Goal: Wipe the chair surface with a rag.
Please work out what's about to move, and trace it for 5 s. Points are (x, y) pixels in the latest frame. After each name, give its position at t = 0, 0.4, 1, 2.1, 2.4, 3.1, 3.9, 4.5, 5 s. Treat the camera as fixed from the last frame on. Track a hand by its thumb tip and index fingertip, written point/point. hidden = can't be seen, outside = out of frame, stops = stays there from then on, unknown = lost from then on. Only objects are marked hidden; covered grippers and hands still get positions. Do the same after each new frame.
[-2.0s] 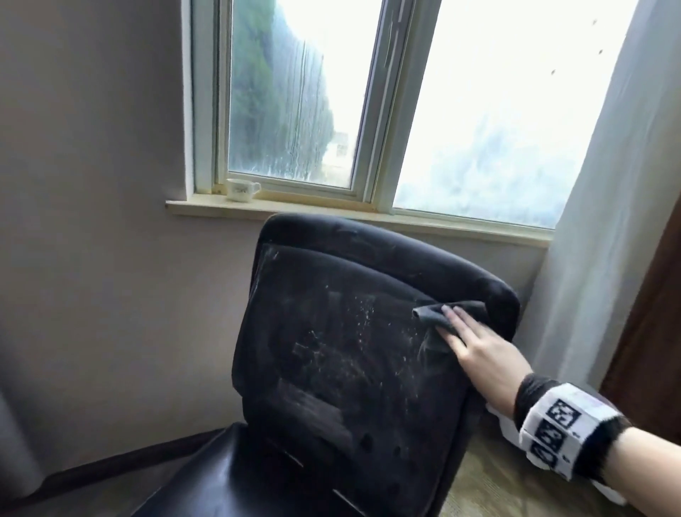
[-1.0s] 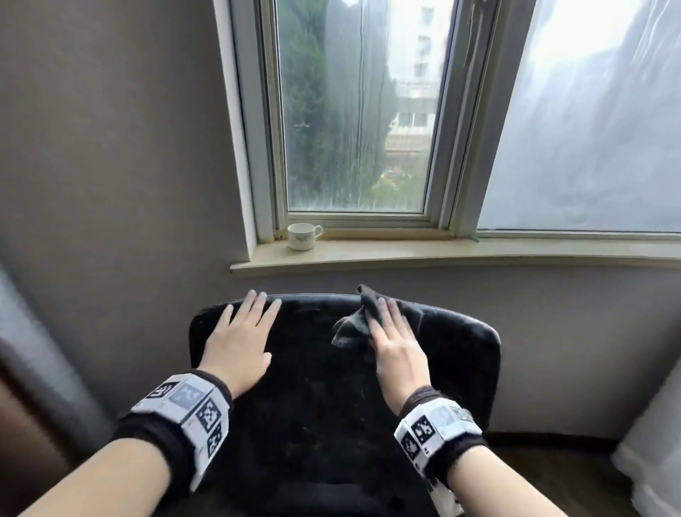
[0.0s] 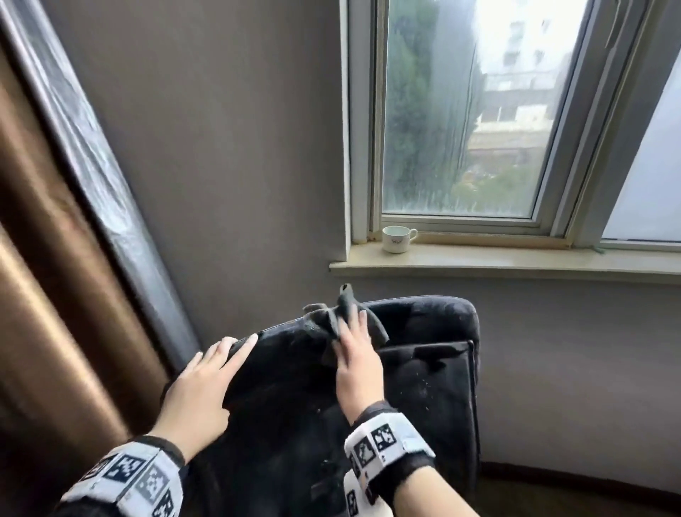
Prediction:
grey-green rag: (343, 320) (254, 363) (107, 502) outside (214, 423) (182, 414) (289, 363) (267, 339) (279, 424)
black leather swivel chair: (314, 421) (264, 483) outside outside outside outside (232, 515) (228, 502) outside
left hand: (215, 439)/(252, 346) (107, 485)/(159, 380) outside/(68, 437) outside/(70, 458) outside/(125, 428) outside/(110, 495) (175, 471)/(232, 363) (175, 501)/(249, 395) outside/(235, 423)
right hand: (338, 336)/(330, 308) (240, 390)/(239, 356) outside/(68, 513) outside (218, 459)/(217, 400) (191, 436)/(192, 385) (277, 380)/(286, 349) (269, 362)/(271, 331) (269, 460)/(269, 429)

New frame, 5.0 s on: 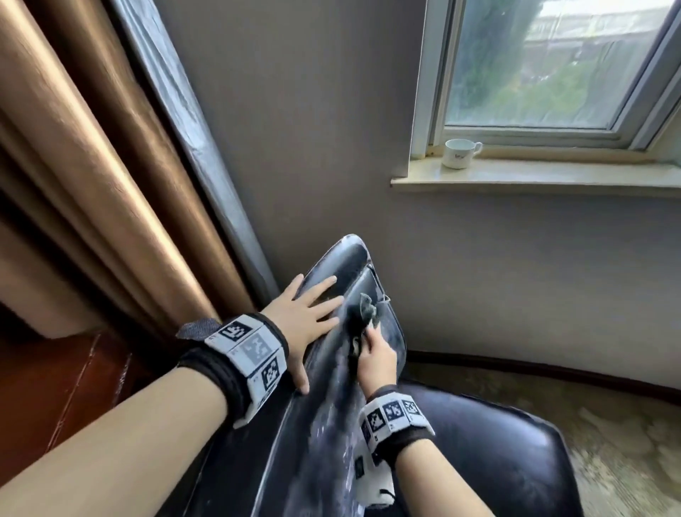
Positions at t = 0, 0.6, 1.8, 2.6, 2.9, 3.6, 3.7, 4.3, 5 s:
grey-green rag: (367, 314) (354, 372) (341, 415) (342, 465) (309, 487) outside outside outside outside
black leather swivel chair: (351, 410) (346, 456) outside outside (350, 516) outside outside outside (356, 489)
left hand: (309, 390)/(343, 310) (303, 433)/(338, 321) (297, 492)/(337, 375) outside/(333, 406) outside/(332, 416) outside/(315, 456) outside/(309, 461) outside/(305, 468) outside/(302, 455)
right hand: (362, 339)/(358, 318) (349, 394)/(340, 396) (318, 438)/(319, 418) (321, 501)/(320, 462) outside/(300, 490) outside outside outside outside

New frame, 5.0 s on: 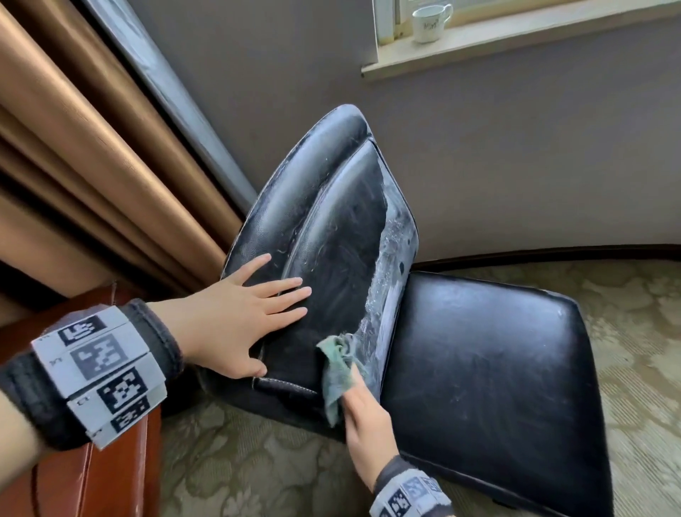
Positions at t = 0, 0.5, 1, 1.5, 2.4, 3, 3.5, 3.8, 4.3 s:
grey-green rag: (339, 368) (370, 366) (361, 340) (360, 297) (380, 274) (385, 227) (405, 221) (400, 221) (391, 167)
black leather swivel chair: (367, 314) (371, 306) (378, 295) (385, 269) (382, 244) (386, 248) (384, 237) (385, 238) (379, 238)
left hand: (277, 364)/(314, 301) (293, 362)/(328, 299) (303, 351)/(327, 293) (331, 293)/(357, 256) (346, 266)/(371, 236) (352, 264)/(372, 232) (347, 254)/(377, 220) (360, 248)/(383, 220) (347, 242)/(373, 206)
right hand: (341, 398)/(328, 370) (365, 383)/(355, 377) (358, 361)/(351, 337) (345, 316)/(348, 295) (367, 283)/(370, 270) (369, 245)/(382, 222) (391, 233)/(403, 217) (386, 236)/(385, 226) (376, 187)/(376, 165)

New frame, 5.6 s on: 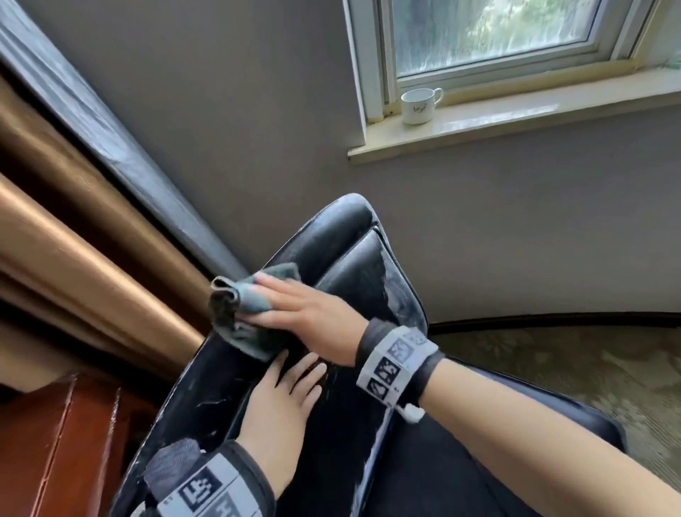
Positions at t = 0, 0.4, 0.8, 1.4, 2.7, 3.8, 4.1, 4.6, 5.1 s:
grey-green rag: (250, 307) (236, 386) (246, 393) (347, 373) (332, 435) (335, 370) (319, 295) (365, 277) (380, 310)
black leather swivel chair: (346, 405) (356, 399) (343, 427) (355, 429) (351, 427) (386, 452) (340, 428) (348, 354) (377, 368)
left hand: (306, 402)/(333, 374) (238, 496)/outside (172, 464)/(203, 393) (165, 506)/(219, 389) (231, 398)/(266, 330) (200, 472)/(242, 381) (228, 480)/(249, 372) (332, 322)/(347, 265) (376, 319)/(377, 280)
right hand: (297, 314)/(249, 311) (268, 411)/(236, 403) (268, 412)/(243, 397) (332, 401)/(334, 365) (314, 477)/(299, 436) (333, 418)/(311, 384) (329, 345)/(295, 299) (358, 313)/(344, 276) (405, 322)/(390, 291)

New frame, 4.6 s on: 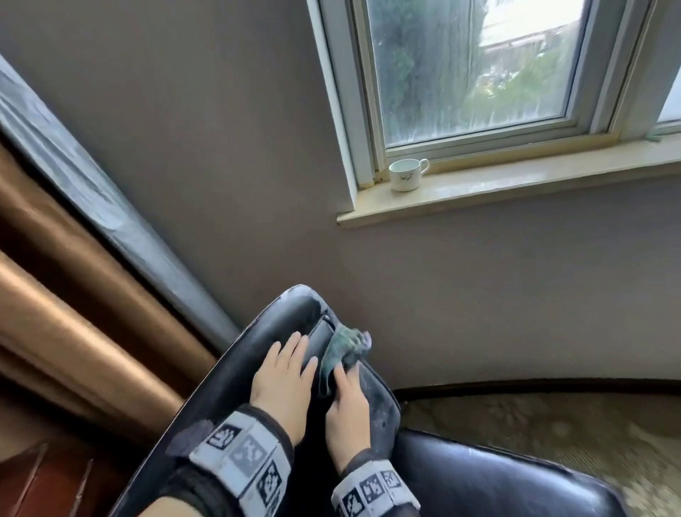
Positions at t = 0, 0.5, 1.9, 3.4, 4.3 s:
grey-green rag: (344, 352) (359, 389) (280, 512) (308, 445) (334, 500)
black leather swivel chair: (316, 448) (355, 458) outside outside outside
left hand: (301, 409)/(321, 343) (354, 401)/(358, 355) outside/(284, 477) outside/(283, 461) outside/(312, 490)
right hand: (335, 392)/(322, 350) (389, 401)/(372, 366) outside/(313, 453) (310, 476)/(298, 424) outside/(321, 484)

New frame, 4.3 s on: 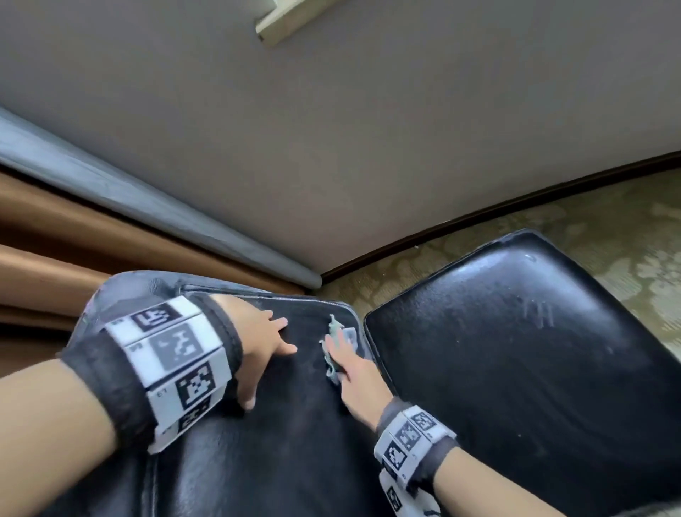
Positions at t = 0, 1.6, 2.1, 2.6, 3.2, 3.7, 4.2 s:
grey-green rag: (338, 343) hidden (372, 364) (399, 438) (395, 449) (416, 500) outside
black leather swivel chair: (319, 432) hidden hidden (347, 411) (351, 461) (358, 507) outside

